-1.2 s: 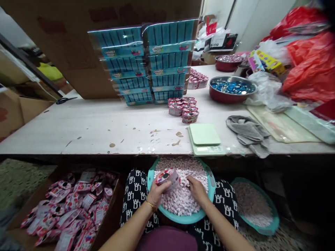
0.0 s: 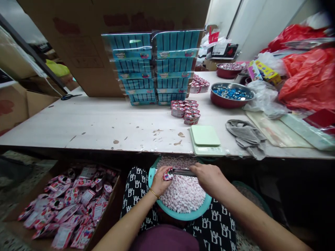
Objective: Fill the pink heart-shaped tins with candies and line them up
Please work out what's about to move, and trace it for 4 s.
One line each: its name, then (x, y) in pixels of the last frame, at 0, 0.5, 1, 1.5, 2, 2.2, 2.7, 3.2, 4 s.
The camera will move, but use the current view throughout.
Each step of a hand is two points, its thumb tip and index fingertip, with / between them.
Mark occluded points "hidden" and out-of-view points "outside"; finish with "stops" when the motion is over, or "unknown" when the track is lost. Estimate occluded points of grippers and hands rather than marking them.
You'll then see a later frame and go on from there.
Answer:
pink candy tin: (169, 174) (170, 179) (162, 177) (170, 178) (169, 177) (169, 175) (168, 174) (169, 177) (175, 179)
long metal scoop: (184, 172) (189, 185) (186, 179) (187, 178) (195, 175) (193, 174) (199, 178) (187, 185) (189, 186)
left hand: (170, 180)/(173, 168) (175, 185)/(172, 174) (166, 183)/(165, 171) (172, 184)/(175, 171) (170, 183)/(172, 171) (173, 184)/(172, 171) (172, 181)/(170, 169) (174, 183)/(169, 171) (181, 185)/(175, 173)
right hand: (202, 174)/(195, 174) (197, 188)/(190, 184) (198, 181)/(194, 181) (201, 180)/(194, 180) (212, 179)/(203, 177) (209, 178)/(200, 175) (214, 183)/(205, 180) (199, 190)/(192, 185) (200, 189)/(195, 186)

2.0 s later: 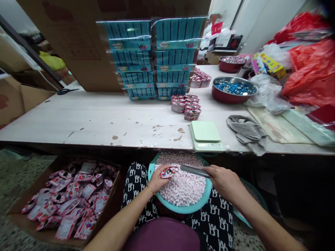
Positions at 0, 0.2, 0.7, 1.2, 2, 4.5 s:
pink candy tin: (169, 172) (169, 170) (167, 170) (168, 172) (175, 175) (178, 182)
long metal scoop: (195, 171) (192, 170) (198, 174) (186, 180) (188, 181) (185, 177)
left hand: (170, 178)/(171, 167) (172, 179)/(172, 166) (172, 177)/(169, 164) (173, 178)/(169, 166) (180, 181)/(174, 169) (183, 189)/(176, 178)
right hand: (211, 174)/(202, 172) (208, 173)/(199, 171) (213, 178)/(204, 175) (198, 184)/(191, 180) stops

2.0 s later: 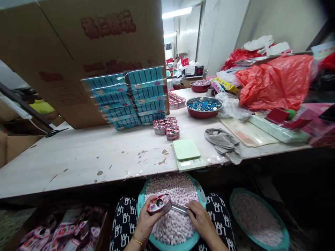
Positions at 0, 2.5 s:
pink candy tin: (160, 205) (164, 213)
left hand: (164, 211)/(159, 197) (169, 221)/(163, 208)

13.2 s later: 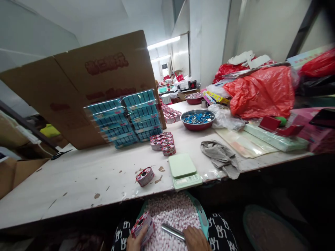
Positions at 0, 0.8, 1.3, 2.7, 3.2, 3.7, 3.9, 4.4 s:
pink candy tin: (145, 176) (144, 180) (179, 160) (181, 160) (181, 160) (178, 173) (170, 198) (156, 222)
pink candy tin: (142, 227) (140, 228) (140, 229) (141, 228) (149, 229) (136, 180) (139, 177) (137, 176)
long metal scoop: (174, 232) (184, 237) stops
left hand: (146, 225)/(143, 221) (141, 228)/(142, 223) (142, 227)/(143, 221) (145, 222)/(143, 219) (154, 229)/(151, 217) (139, 183)/(133, 177) (141, 183)/(134, 175) (146, 215)/(151, 213)
right hand: (191, 235)/(186, 235) (144, 176)/(137, 172) (178, 157)/(173, 154) (201, 158)/(200, 159) (191, 168)/(196, 153) (175, 178)/(176, 168) (168, 204)/(167, 192) (155, 241)/(143, 237)

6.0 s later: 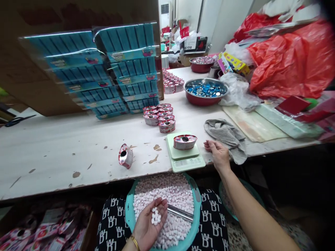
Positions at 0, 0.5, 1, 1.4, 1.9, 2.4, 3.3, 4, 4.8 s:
handful of pale pink candies: (155, 216) (161, 211) (170, 210) (166, 199) (162, 201) (165, 206) (172, 217) hidden hidden
left hand: (156, 202)/(159, 199) (162, 199)/(165, 196) (171, 193)/(178, 191) (165, 186)/(171, 185) (161, 188)/(168, 186) (170, 200)/(177, 201) (174, 201)/(181, 201) unknown
right hand: (210, 143)/(207, 142) (211, 148)/(208, 147) (175, 212)/(171, 210) (180, 185)/(175, 184) (187, 137)/(184, 138) (169, 221)/(163, 218) (191, 193)/(186, 193) (170, 218)/(163, 217) (199, 142)/(191, 136)

